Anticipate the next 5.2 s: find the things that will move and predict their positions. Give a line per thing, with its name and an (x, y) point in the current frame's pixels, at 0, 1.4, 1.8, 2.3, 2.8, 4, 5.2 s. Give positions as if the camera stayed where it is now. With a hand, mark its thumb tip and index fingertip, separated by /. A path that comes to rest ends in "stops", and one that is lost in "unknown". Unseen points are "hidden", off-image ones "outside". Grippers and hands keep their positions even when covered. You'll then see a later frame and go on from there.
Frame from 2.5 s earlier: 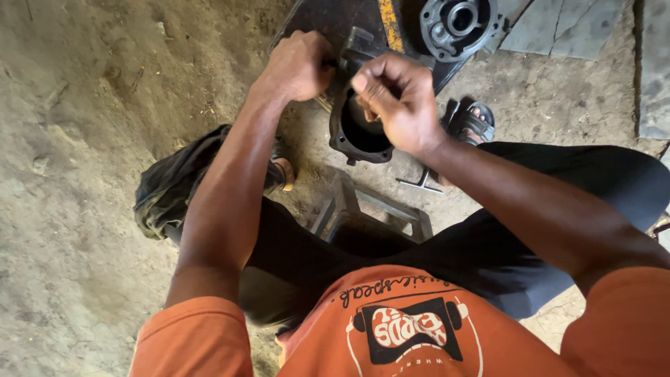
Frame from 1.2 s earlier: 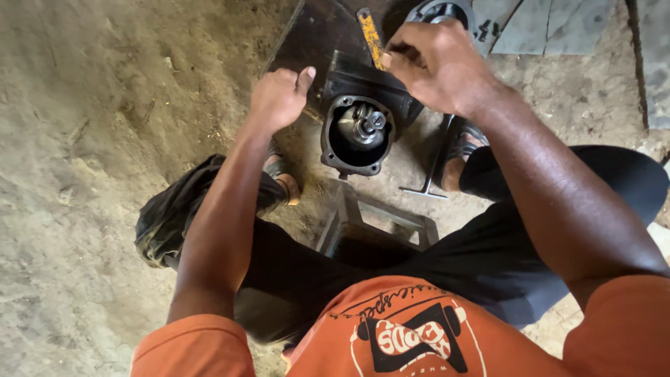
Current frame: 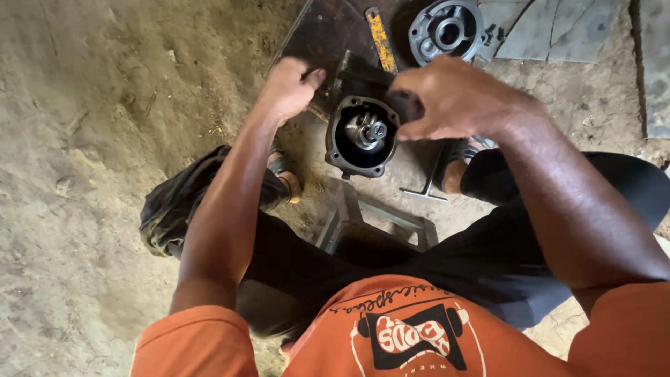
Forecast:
left hand: (324, 75)/(313, 90) (328, 81)/(309, 74) (327, 76)/(309, 79) (325, 76)/(306, 84) (319, 66)/(305, 81) (369, 148)/(359, 134) (370, 149)/(369, 132)
right hand: (401, 137)/(396, 103) (406, 110)/(413, 85) (410, 112)/(418, 86) (396, 124)/(401, 104) (399, 129)/(409, 94) (387, 145)/(373, 126) (377, 145)/(373, 128)

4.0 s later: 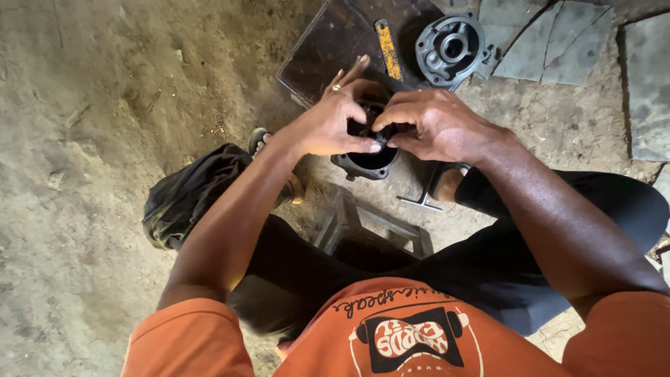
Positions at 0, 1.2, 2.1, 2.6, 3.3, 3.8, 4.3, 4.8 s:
small metal nut: (381, 137) (379, 138) (378, 140) hidden hidden hidden (394, 50) (364, 38)
left hand: (373, 149)/(364, 135) (374, 150)/(374, 134) (373, 154)/(371, 136) (374, 149)/(382, 131) (372, 142)/(379, 127) (379, 134)/(388, 96) (380, 135)/(385, 107) (372, 125)/(373, 89)
right hand: (392, 147)/(380, 127) (383, 145)/(380, 129) (384, 150)/(375, 134) (451, 62)/(447, 38) (467, 42)/(459, 20) (445, 46)/(442, 19) (393, 56)/(386, 42) (407, 69)/(411, 50)

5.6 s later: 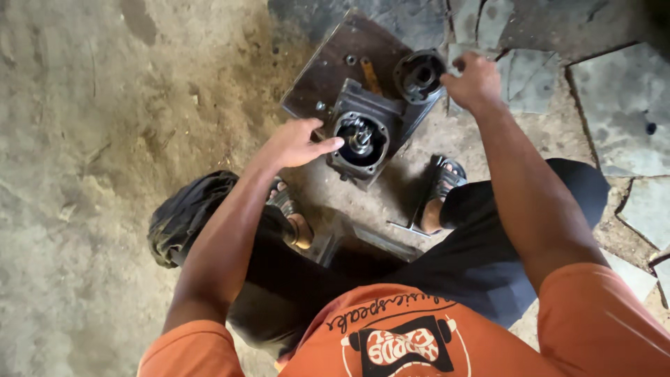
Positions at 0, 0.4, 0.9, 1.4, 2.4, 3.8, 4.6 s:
round metal housing cover: (420, 76) (413, 83) (426, 65) (376, 105) (361, 134) (358, 138) (365, 137)
left hand: (340, 142)/(318, 122) (340, 120)/(331, 113) (347, 111)/(343, 101) (370, 130)/(371, 84) (357, 123)/(357, 122) (354, 129)/(348, 108) (347, 147)/(355, 103)
right hand: (440, 77)/(454, 64) (425, 82)/(434, 92) (437, 59)/(453, 56) (398, 81)/(396, 80) (375, 120)/(370, 127) (364, 167)/(361, 119) (390, 169)/(396, 139)

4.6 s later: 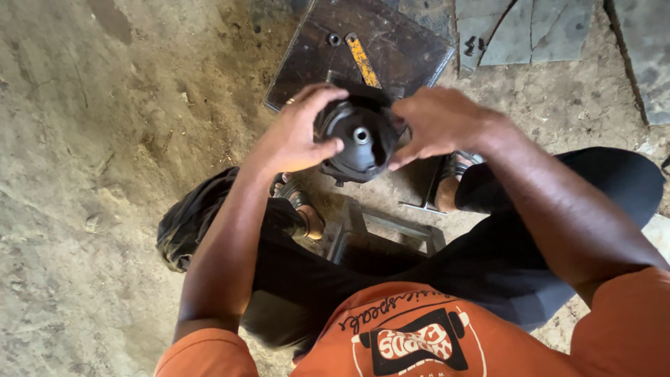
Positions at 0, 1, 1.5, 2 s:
left hand: (339, 151)/(343, 97) (349, 176)/(344, 84) (354, 169)/(345, 88) (343, 182)/(355, 98)
right hand: (392, 172)/(397, 130) (392, 160)/(369, 96) (409, 74)/(407, 59) unknown

